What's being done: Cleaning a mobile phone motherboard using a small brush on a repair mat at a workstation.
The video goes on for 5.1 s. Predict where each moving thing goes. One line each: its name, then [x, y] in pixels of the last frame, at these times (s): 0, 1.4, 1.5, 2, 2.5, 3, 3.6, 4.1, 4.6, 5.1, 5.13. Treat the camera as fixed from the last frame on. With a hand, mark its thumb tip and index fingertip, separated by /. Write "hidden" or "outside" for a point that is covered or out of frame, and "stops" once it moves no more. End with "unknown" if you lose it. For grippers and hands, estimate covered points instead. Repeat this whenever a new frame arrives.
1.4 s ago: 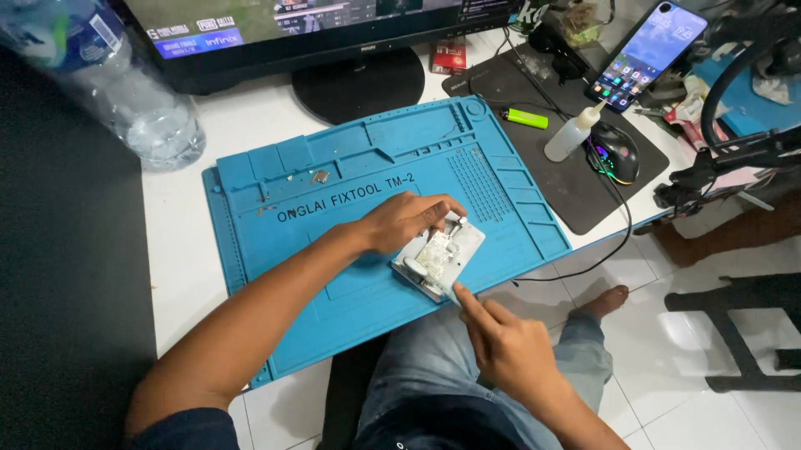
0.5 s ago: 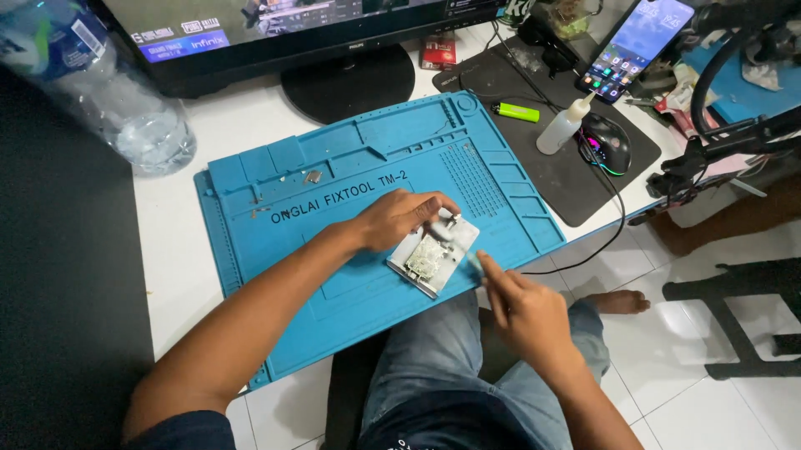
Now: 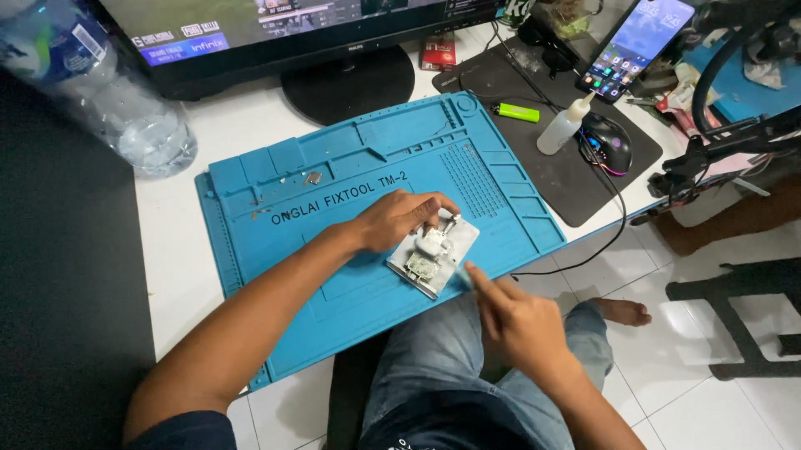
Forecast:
light blue toothbrush: [461, 270] [474, 257] [461, 266] [470, 266] [472, 259] [463, 268] [473, 254] [468, 261] [445, 286] [450, 279] [440, 286]
right hand: [485, 297]/[469, 265] [491, 283]/[483, 251] [483, 295]/[472, 263] [492, 293]/[480, 259] [491, 285]/[479, 257] [479, 294]/[468, 266] [491, 280]/[481, 248] [488, 287]/[477, 255] [469, 308]/[455, 277] [469, 302]/[457, 272] [471, 301]/[458, 271]

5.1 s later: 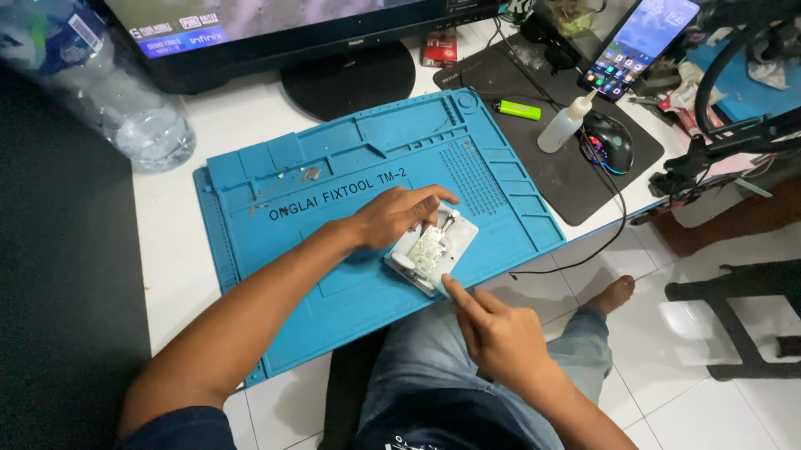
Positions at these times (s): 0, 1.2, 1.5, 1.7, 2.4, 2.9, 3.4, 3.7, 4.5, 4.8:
light blue toothbrush: [437, 284] [438, 285] [444, 276] [448, 275] [463, 258] [442, 280] [441, 282] [434, 287] [444, 281] [449, 273]
right hand: [468, 299]/[455, 269] [466, 309]/[448, 284] [467, 298]/[453, 269] [468, 301]/[455, 268] [482, 286]/[471, 252] [463, 303]/[453, 271] [461, 307]/[451, 276] [458, 310]/[445, 279] [466, 306]/[453, 275] [475, 294]/[460, 267]

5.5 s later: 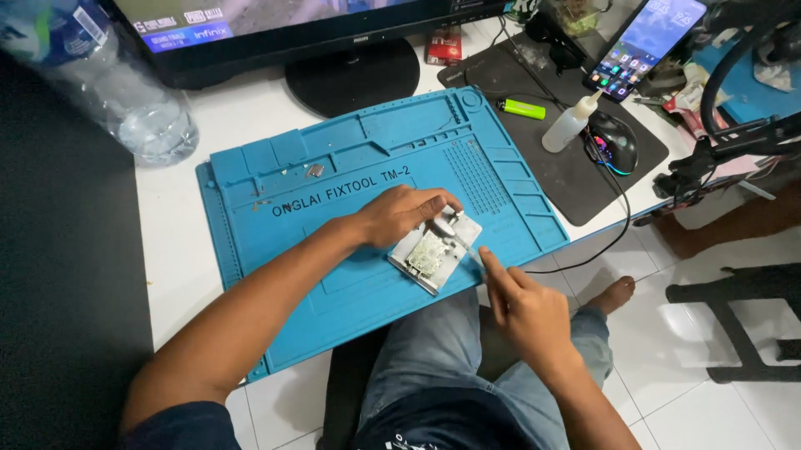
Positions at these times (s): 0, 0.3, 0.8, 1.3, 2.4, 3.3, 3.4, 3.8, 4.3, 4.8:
light blue toothbrush: [474, 256] [471, 256] [466, 261] [451, 276] [452, 276] [465, 263] [460, 268] [445, 281] [441, 286] [464, 263]
right hand: [491, 279]/[484, 248] [487, 282]/[481, 249] [484, 289]/[469, 258] [473, 301]/[460, 270] [473, 299]/[460, 268] [483, 290]/[473, 257] [480, 296]/[470, 262] [465, 306]/[454, 274] [463, 308]/[451, 278] [480, 288]/[473, 256]

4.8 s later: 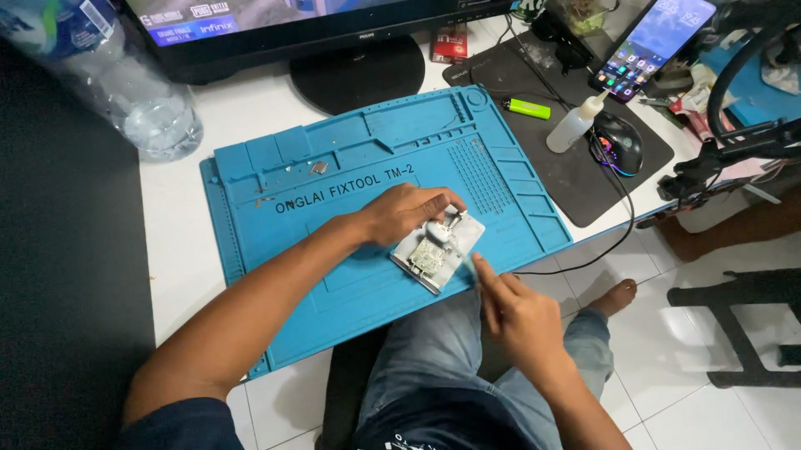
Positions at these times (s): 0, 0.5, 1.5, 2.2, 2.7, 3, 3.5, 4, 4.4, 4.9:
light blue toothbrush: [468, 261] [476, 256] [456, 273] [460, 269] [473, 256] [474, 259] [472, 261] [445, 293] [455, 277] [454, 277]
right hand: [483, 287]/[477, 255] [490, 280]/[480, 252] [477, 299]/[462, 268] [476, 299]/[468, 263] [485, 283]/[478, 251] [483, 285]/[476, 254] [483, 285]/[475, 258] [468, 320]/[452, 288] [479, 305]/[462, 267] [474, 306]/[458, 275]

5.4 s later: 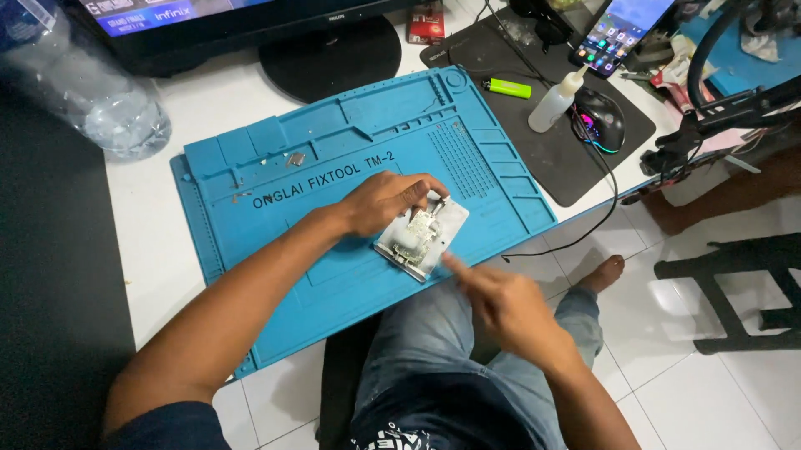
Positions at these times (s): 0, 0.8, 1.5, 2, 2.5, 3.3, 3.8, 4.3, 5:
light blue toothbrush: [438, 262] [413, 318] [442, 260] [441, 270] [426, 295] [424, 296] [443, 259] [462, 244] [416, 308]
right hand: [476, 296]/[442, 257] [460, 314]/[432, 287] [473, 288]/[447, 260] [467, 296]/[445, 269] [457, 313]/[431, 291] [453, 310]/[431, 294] [467, 288]/[446, 259] [481, 271]/[468, 239] [444, 320]/[422, 305]

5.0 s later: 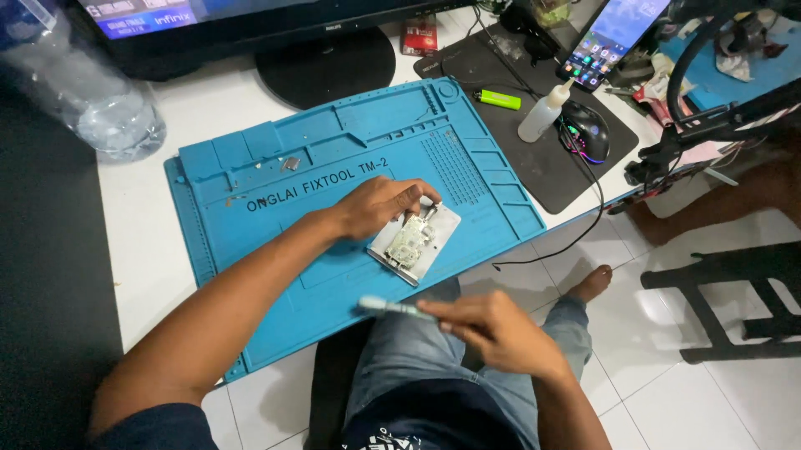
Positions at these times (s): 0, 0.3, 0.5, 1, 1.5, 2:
light blue toothbrush: [411, 311] [409, 306] [425, 281] [442, 260] [447, 256] [510, 193]
right hand: [438, 323]/[416, 308] [439, 318]/[415, 302] [448, 301]/[430, 281] [465, 284]/[445, 259] [468, 285]/[449, 254] [520, 217]/[519, 194]

